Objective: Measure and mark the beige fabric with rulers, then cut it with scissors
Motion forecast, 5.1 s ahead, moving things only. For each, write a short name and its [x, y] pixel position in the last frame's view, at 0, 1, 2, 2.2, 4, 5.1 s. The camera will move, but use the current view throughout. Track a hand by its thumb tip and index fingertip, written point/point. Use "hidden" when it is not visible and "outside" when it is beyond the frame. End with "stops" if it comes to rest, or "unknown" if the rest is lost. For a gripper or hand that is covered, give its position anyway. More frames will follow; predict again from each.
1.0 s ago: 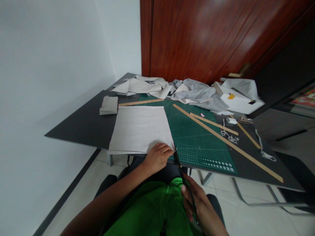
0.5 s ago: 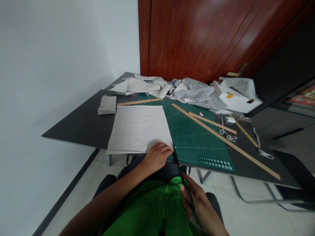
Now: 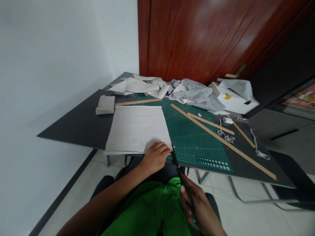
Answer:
beige fabric sheet: [138, 128] [140, 131] [140, 131] [140, 131] [142, 135] [142, 136]
black scissors: [181, 178] [178, 173] [178, 173] [178, 173] [180, 188] [175, 174]
left hand: [169, 153]/[171, 153] [171, 158]/[170, 159] [170, 158]/[170, 160] [170, 158]/[170, 159] [162, 161]/[168, 158] [162, 165]/[169, 162]
right hand: [181, 185]/[176, 174] [177, 179]/[176, 171] [175, 180]/[175, 171] [176, 181]/[176, 171] [183, 205]/[179, 192] [170, 179]/[173, 170]

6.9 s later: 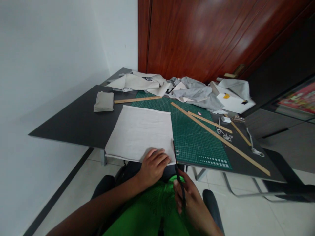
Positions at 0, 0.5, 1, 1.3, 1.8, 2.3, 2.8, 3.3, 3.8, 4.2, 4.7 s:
beige fabric sheet: [143, 133] [143, 133] [146, 138] stops
left hand: [166, 162]/[171, 160] [166, 162]/[171, 160] [168, 170]/[174, 168] stops

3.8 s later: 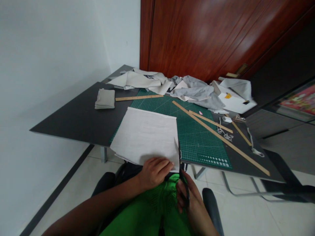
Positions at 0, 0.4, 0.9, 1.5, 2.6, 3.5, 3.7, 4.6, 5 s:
black scissors: [181, 174] [181, 175] [181, 175] [181, 175] [181, 177] [199, 170] [197, 177] [206, 181] [196, 175]
left hand: [168, 167]/[173, 165] [168, 167]/[173, 165] [167, 167]/[173, 165] [168, 167]/[173, 165] [169, 167]/[173, 165] [169, 162]/[166, 148] [165, 161]/[167, 149] [167, 157]/[168, 153] [167, 157]/[169, 153]
right hand: [179, 180]/[179, 170] [178, 181]/[178, 172] [179, 182]/[179, 172] [178, 182]/[178, 172] [177, 183]/[177, 173] [204, 178]/[200, 175] [205, 188]/[198, 181] [212, 191]/[205, 184] unknown

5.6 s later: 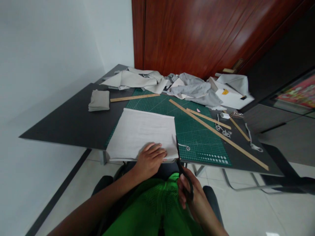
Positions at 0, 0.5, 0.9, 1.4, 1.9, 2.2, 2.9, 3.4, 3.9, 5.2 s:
beige fabric sheet: [146, 134] [146, 134] [146, 134] [146, 134] [145, 134] [146, 134] [145, 134] [149, 140] stops
black scissors: [181, 167] [180, 168] [180, 169] [180, 170] [180, 171] [180, 172] [180, 173] [184, 176] [185, 177] [184, 167]
left hand: [163, 157]/[168, 156] [163, 158]/[168, 156] [164, 158]/[168, 157] [163, 158]/[168, 157] [164, 158]/[168, 158] [164, 158]/[167, 158] [164, 158]/[167, 158] [169, 165]/[172, 163] stops
right hand: [181, 175]/[179, 167] [179, 176]/[179, 167] [178, 178]/[178, 168] [177, 179]/[177, 169] [178, 179]/[177, 169] [177, 179]/[177, 170] [178, 180]/[178, 170] [187, 186]/[183, 178] [188, 188]/[184, 180] [182, 174]/[182, 166]

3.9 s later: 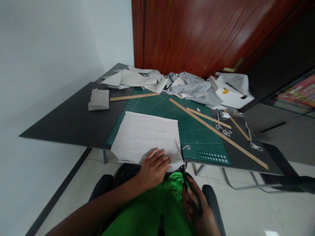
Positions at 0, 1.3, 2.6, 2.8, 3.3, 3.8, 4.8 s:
beige fabric sheet: [149, 139] [148, 138] [148, 138] [148, 138] [149, 142] [151, 145] [151, 144]
black scissors: [185, 175] [184, 165] [183, 166] [183, 167] [187, 174] [187, 165] [187, 163]
left hand: [169, 165]/[172, 163] [168, 165]/[172, 163] [168, 165]/[171, 162] [168, 165]/[171, 162] [171, 170]/[172, 167] [171, 173]/[171, 169] [169, 170]/[171, 168]
right hand: [188, 187]/[184, 179] [182, 173]/[182, 165] [181, 174]/[181, 165] [182, 174]/[181, 164] [189, 180]/[186, 173] [189, 173]/[186, 168] [185, 171]/[185, 163]

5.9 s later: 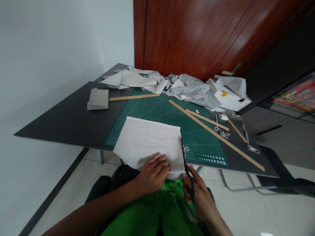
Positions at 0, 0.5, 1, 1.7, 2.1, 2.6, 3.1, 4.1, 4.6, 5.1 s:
beige fabric sheet: [150, 145] [150, 145] [151, 146] [151, 146] [150, 146] [151, 147] [150, 146] [146, 139] [147, 141] [146, 142]
black scissors: [186, 167] [186, 167] [186, 163] [186, 161] [185, 160] [186, 161] [185, 162] [184, 159] [184, 156] hidden
left hand: [169, 173]/[170, 171] [169, 172]/[170, 170] [169, 173]/[170, 172] [169, 173]/[170, 171] [169, 174]/[170, 171] [169, 174]/[170, 171] [169, 171]/[170, 169] [171, 140]/[169, 137] [174, 146]/[172, 123] [174, 154]/[175, 130]
right hand: [183, 174]/[182, 165] [183, 174]/[182, 165] [189, 171]/[186, 166] [184, 164]/[185, 161] [184, 164]/[184, 161] [184, 165]/[185, 161] [184, 166]/[184, 160] [188, 165]/[183, 162] [189, 162]/[184, 160] unknown

